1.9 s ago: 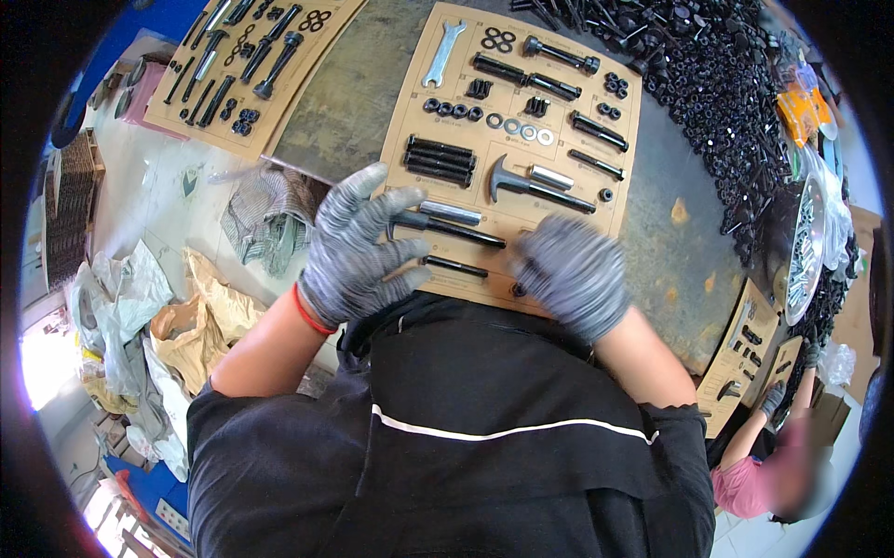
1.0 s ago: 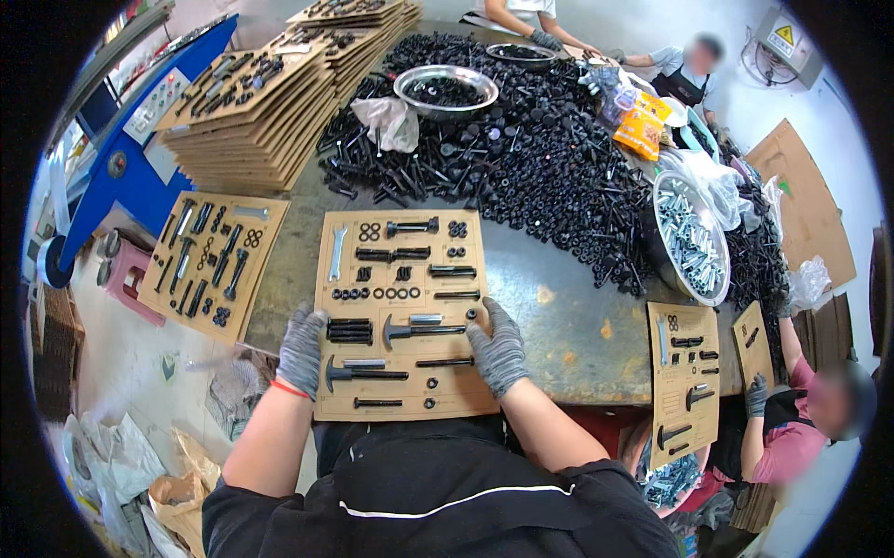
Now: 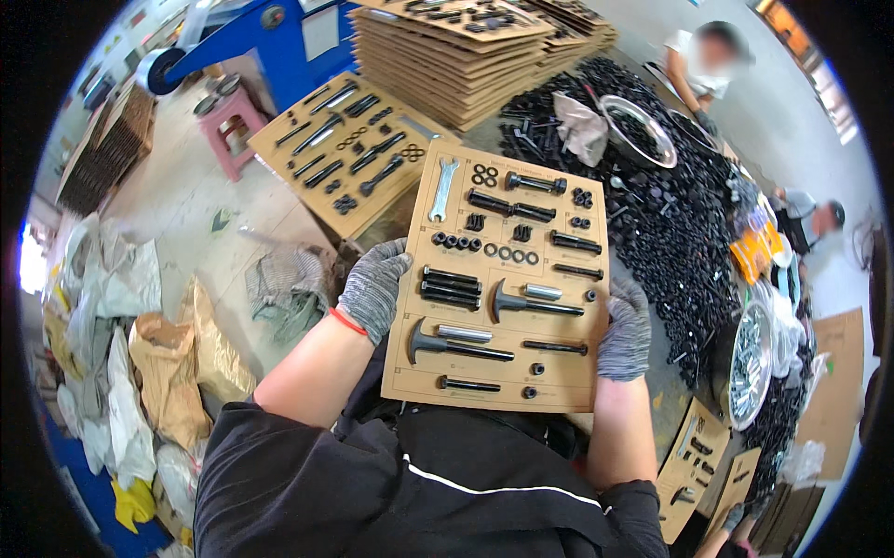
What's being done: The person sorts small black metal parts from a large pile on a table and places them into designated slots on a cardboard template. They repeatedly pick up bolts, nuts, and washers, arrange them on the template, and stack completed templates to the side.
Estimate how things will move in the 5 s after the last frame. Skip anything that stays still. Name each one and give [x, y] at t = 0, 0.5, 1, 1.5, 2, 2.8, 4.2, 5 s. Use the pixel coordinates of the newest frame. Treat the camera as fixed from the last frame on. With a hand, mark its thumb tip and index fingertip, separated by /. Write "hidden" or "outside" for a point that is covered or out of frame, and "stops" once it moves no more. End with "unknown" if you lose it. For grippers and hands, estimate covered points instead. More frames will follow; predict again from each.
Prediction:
cardboard hardware template: [503, 279] [396, 219] [350, 152] [346, 145] [362, 141] stops
cardboard hardware template: [691, 463] [691, 463] [691, 463] [691, 463] [691, 463] [673, 467] [539, 347] [514, 308]
left hand: [408, 257]/[420, 246] [311, 245]/[311, 228] [300, 198]/[297, 190] [292, 196]/[285, 187] [415, 227]/[416, 199] [608, 453]/[619, 446] [483, 392]/[484, 395] [579, 247]/[568, 226]
right hand: [607, 300]/[616, 279] [494, 168]/[490, 147] [410, 98]/[410, 87] [392, 110]/[396, 98] [653, 383]/[662, 374] [625, 527]/[634, 511] [509, 463]/[498, 451] [639, 223]/[644, 218]

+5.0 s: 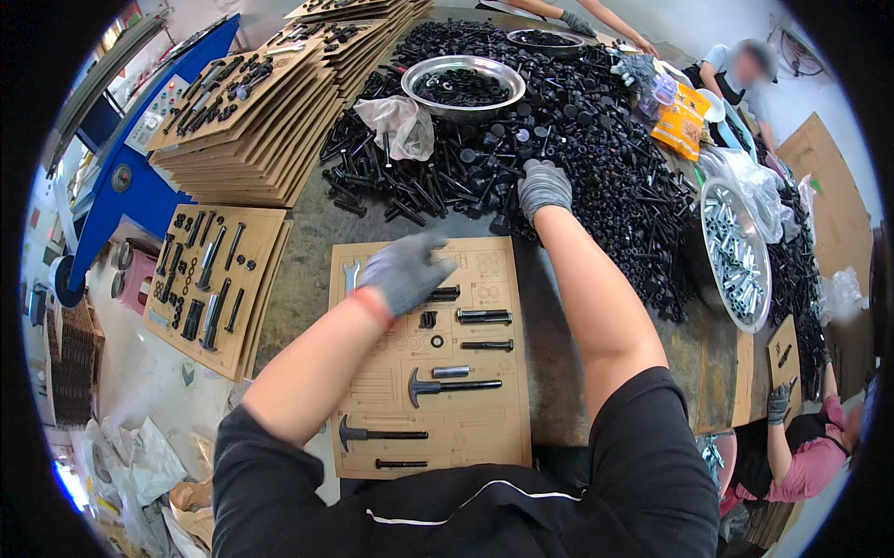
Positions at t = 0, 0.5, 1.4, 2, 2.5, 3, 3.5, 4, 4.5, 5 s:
black knob-head bolt: hidden [550, 263] [506, 260] [429, 251] stops
bunch of black washers: hidden hidden hidden hidden hidden [471, 78] [384, 330] [402, 337] stops
left hand: [452, 265]/[435, 243] [485, 215]/[462, 209] [413, 273]/[409, 257] [369, 278]/[357, 243] [332, 273]/[327, 260] [336, 269]/[331, 255] [380, 346]/[382, 323] [389, 361]/[395, 343] [399, 368]/[403, 343] [404, 367]/[408, 336]
right hand: [526, 179]/[530, 168] [557, 252]/[564, 248] [514, 270]/[520, 249] [478, 216]/[480, 195] [479, 106]/[478, 96] [483, 88]/[479, 75] [423, 337]/[408, 323] [490, 111]/[490, 92] [478, 308]/[473, 282] [439, 376]/[438, 339]

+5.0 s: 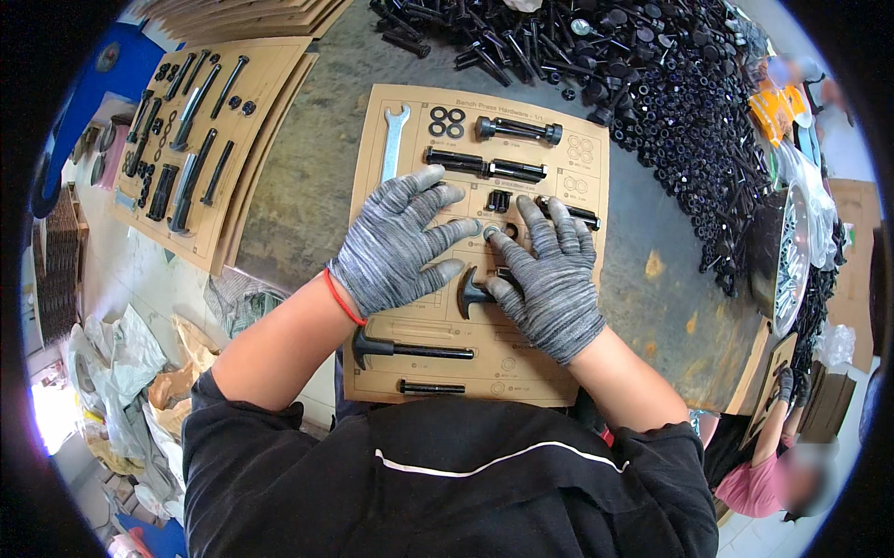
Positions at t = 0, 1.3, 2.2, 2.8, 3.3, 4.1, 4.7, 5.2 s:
bunch of black washers: [483, 230] [476, 208] stops
pair of black bolts: hidden hidden [402, 24] [297, 180] [313, 216] [395, 245] stops
pair of black bolts: hidden hidden [527, 63] [684, 260] [667, 279] [396, 263] [404, 263] [404, 263]
left hand: [451, 265]/[464, 224] [495, 66]/[501, 58] [393, 42]/[384, 33] [317, 199]/[303, 196] [318, 245]/[311, 232] [388, 267]/[383, 225] [336, 220]/[314, 165] [680, 208]/[680, 186]
right hand: [493, 284]/[500, 235] [555, 82]/[559, 77] [515, 85]/[525, 69] [661, 251]/[664, 243] [651, 291]/[666, 290] [440, 269]/[448, 229] [740, 250]/[747, 248] [742, 228]/[746, 241]

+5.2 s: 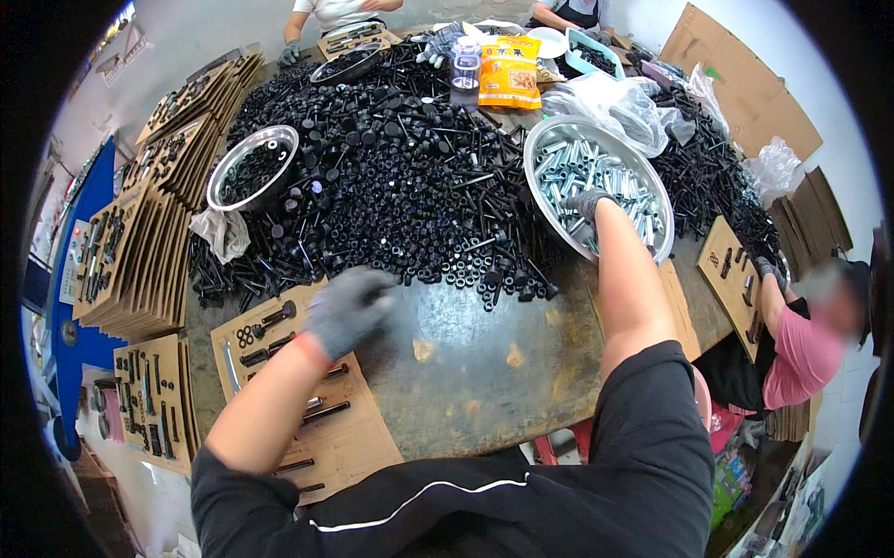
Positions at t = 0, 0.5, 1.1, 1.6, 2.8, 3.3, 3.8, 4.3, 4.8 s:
silver metal sleeve: hidden hidden [590, 211] [498, 377] [456, 391] [365, 413] [287, 450] hidden hidden
long black hex bolt: hidden hidden [338, 234] [305, 429] [343, 435] stops
black knob-head bolt: hidden hidden hidden hidden hidden [281, 418] [220, 445] hidden hidden
left hand: [390, 300]/[388, 280] [489, 216]/[471, 218] [324, 217]/[331, 224] [312, 434]/[307, 420] [319, 435]/[311, 427] [285, 439]/[282, 443] [235, 468]/[237, 471] [296, 459]/[278, 431] [301, 444]/[292, 424]
right hand: [565, 207]/[588, 208] [553, 205]/[569, 201] [599, 196]/[595, 197] [490, 377]/[491, 358] [446, 404]/[441, 379] [364, 428]/[364, 415] [299, 449]/[299, 440] [489, 283]/[488, 282] [519, 230]/[517, 237]

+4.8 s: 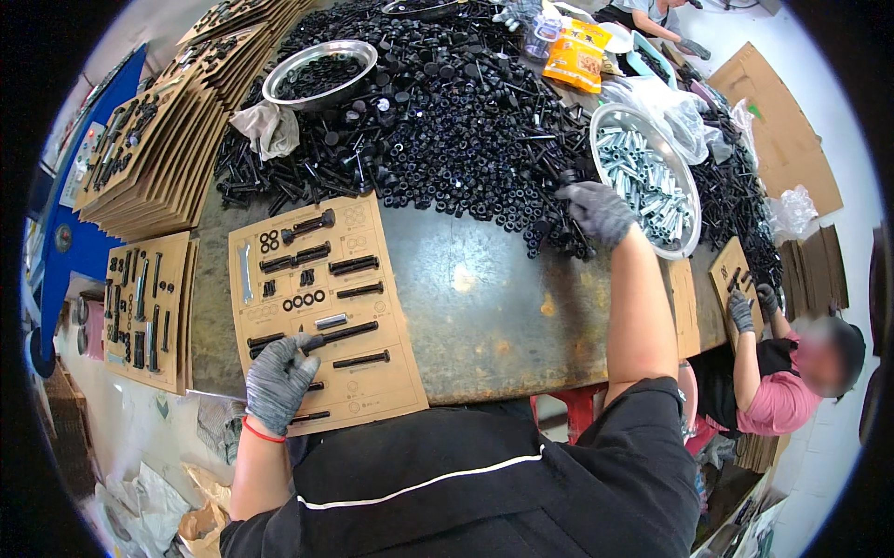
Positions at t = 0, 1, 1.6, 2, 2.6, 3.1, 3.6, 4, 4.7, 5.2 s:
small bunch of black nuts: hidden [466, 243] [461, 257] [477, 255] [481, 253] [456, 261] [352, 214] [357, 219] [350, 215] [350, 215]
small bunch of black nuts: hidden hidden [509, 254] [497, 249] [508, 262] [508, 267] [370, 214] [366, 214] stops
left hand: [313, 366]/[307, 343] [469, 258]/[460, 223] [471, 267]/[455, 257] [484, 275]/[476, 250] [484, 266]/[478, 243] [449, 272]/[440, 254] [354, 224]/[346, 206] [381, 232]/[374, 195] [442, 233]/[425, 218] [449, 226]/[435, 225]
right hand: [568, 191]/[564, 197] [487, 231]/[486, 203] [497, 258]/[503, 253] [492, 258]/[494, 240] [504, 277]/[502, 256] [500, 279]/[510, 264] [373, 229]/[376, 214] [427, 222]/[432, 199] [488, 243]/[498, 236] [483, 241]/[490, 242]

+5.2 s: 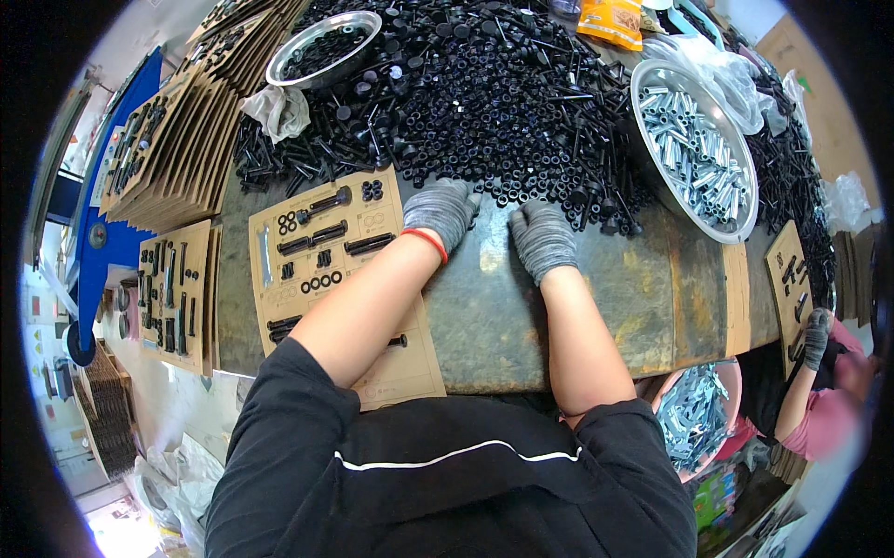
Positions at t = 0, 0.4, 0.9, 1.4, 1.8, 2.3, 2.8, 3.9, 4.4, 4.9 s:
few black lock nuts: [471, 201] [476, 229] [278, 293] [294, 295] [294, 296] [275, 298] stops
few black lock nuts: [520, 212] [497, 248] [346, 278] [305, 294] [303, 292] [290, 293] stops
small bunch of black nuts: hidden hidden hidden hidden hidden hidden [547, 205] [392, 219] stops
left hand: [477, 199]/[463, 197] [473, 249]/[473, 240] [281, 299]/[280, 284] [292, 302]/[287, 290] [296, 299]/[292, 287] [278, 308]/[265, 288] [258, 281]/[253, 274] stops
right hand: [515, 214]/[524, 215] [500, 254]/[501, 241] [360, 279]/[354, 264] [316, 296]/[318, 283] [314, 291]/[319, 277] [345, 263]/[352, 243] [531, 214]/[542, 196] [394, 222]/[390, 208] [499, 211]/[508, 199] [511, 214]/[519, 197]

